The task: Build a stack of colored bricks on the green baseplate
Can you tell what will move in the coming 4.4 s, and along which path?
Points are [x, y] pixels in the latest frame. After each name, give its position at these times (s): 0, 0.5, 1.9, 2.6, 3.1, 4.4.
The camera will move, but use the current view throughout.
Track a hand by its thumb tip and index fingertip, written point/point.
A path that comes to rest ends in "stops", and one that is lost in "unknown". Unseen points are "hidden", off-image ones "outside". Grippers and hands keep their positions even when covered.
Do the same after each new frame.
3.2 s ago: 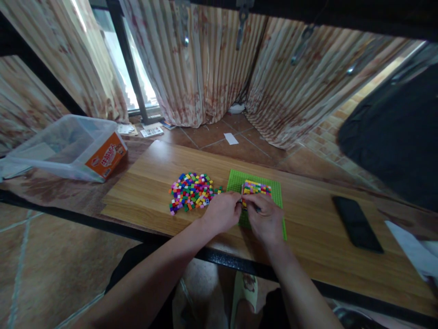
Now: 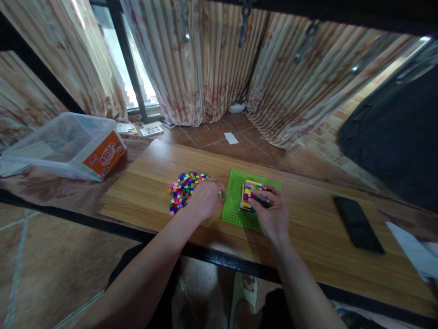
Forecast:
small purple brick: hidden hidden [222, 198] [228, 194] [247, 194] [252, 199]
left hand: [219, 195]/[223, 197] [217, 195]/[221, 198] [222, 200]/[222, 201] [228, 196]/[230, 197] [249, 197]/[248, 201] [230, 193]/[232, 201]

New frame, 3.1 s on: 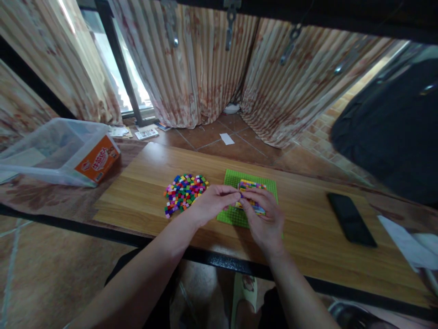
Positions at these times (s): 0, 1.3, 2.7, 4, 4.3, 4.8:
left hand: [243, 197]/[243, 202] [225, 194]/[227, 202] [217, 198]/[218, 204] [234, 197]/[238, 199] [232, 197]/[235, 198] [231, 196]/[234, 199]
right hand: [243, 200]/[241, 195] [248, 199]/[246, 199] [261, 195]/[256, 193] [264, 195]/[260, 193] [253, 200]/[250, 199] [251, 199]/[250, 200]

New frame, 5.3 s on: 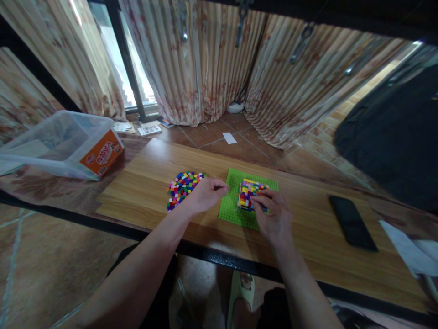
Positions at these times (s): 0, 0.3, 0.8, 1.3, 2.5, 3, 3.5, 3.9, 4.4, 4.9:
small green brick: hidden [222, 190] [233, 192] [245, 194] [257, 199] [256, 199] [256, 200] hidden hidden hidden
small yellow brick: hidden hidden hidden hidden hidden hidden hidden [240, 195] [246, 198] [264, 196]
left hand: [228, 190]/[230, 196] [216, 187]/[221, 191] [219, 191]/[221, 193] [241, 196]/[247, 194] [238, 196]/[242, 196] [237, 196]/[242, 197] [237, 196]/[242, 197] [240, 198]/[244, 196] [244, 201]/[250, 196] [238, 193]/[241, 191]
right hand: [254, 200]/[250, 200] [254, 201]/[250, 201] [259, 198]/[255, 196] [251, 199]/[248, 193] [259, 201]/[256, 201] [257, 200]/[255, 201] [258, 202]/[254, 201] [258, 204]/[254, 200] [248, 201]/[245, 198] [263, 199]/[262, 199]

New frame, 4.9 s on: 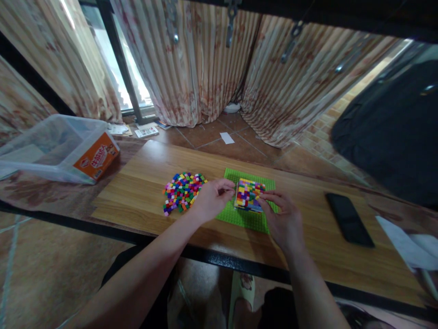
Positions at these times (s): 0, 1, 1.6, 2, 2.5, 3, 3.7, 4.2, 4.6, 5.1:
left hand: [234, 193]/[238, 191] [232, 194]/[236, 192] [229, 192]/[234, 191] [206, 184]/[211, 182] [216, 188]/[219, 190] [241, 196]/[246, 189] [228, 188]/[234, 183] [225, 186]/[232, 184] [226, 187]/[232, 184] [221, 186]/[227, 183]
right hand: [259, 199]/[258, 199] [255, 200]/[257, 198] [252, 200]/[257, 198] [254, 201]/[258, 197] [259, 197]/[259, 195] [252, 198]/[248, 193] [264, 198]/[263, 196] [257, 201]/[257, 199] [256, 201]/[260, 198] [256, 202]/[261, 199]

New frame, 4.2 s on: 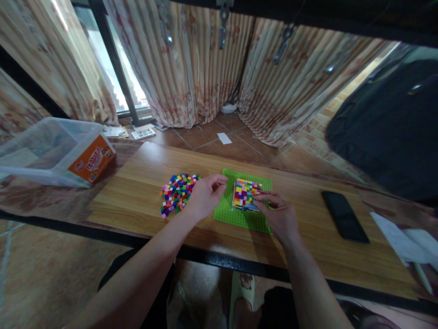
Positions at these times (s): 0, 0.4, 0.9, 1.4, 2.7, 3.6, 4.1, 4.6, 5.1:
small lavender brick: hidden hidden hidden hidden [210, 196] [212, 195] [230, 189] hidden hidden
left hand: [222, 187]/[229, 184] [223, 188]/[229, 184] [218, 186]/[224, 184] [205, 193]/[212, 189] [203, 198]/[207, 198] [207, 196]/[211, 197] [231, 195]/[237, 186] [242, 189]/[238, 190] [246, 195]/[246, 194]
right hand: [254, 201]/[254, 199] [253, 201]/[257, 198] [253, 201]/[258, 198] [260, 195]/[263, 194] [259, 195]/[261, 193] [258, 194]/[260, 193] [237, 200]/[232, 192] [241, 197]/[238, 192] [248, 196]/[240, 193]

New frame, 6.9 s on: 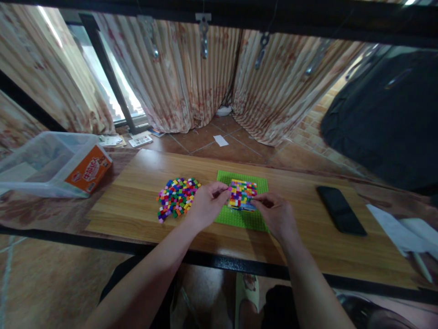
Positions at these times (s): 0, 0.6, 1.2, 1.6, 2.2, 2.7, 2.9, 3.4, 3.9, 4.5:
small magenta brick: [229, 189] [229, 188] [231, 191] [234, 196] [237, 200] [261, 194] [256, 199] [255, 201] [258, 199] [254, 197]
left hand: [232, 193]/[232, 196] [231, 192]/[231, 196] [232, 194]/[233, 198] [235, 200]/[239, 199] [240, 203]/[241, 206] [236, 201]/[236, 203] stops
right hand: [252, 200]/[252, 201] [255, 196]/[254, 200] [249, 196]/[255, 202] [253, 195]/[252, 196] [242, 200]/[237, 201] [263, 196]/[259, 196] [259, 200]/[256, 201] [254, 201]/[253, 202] [258, 197]/[256, 199] [253, 195]/[256, 202]

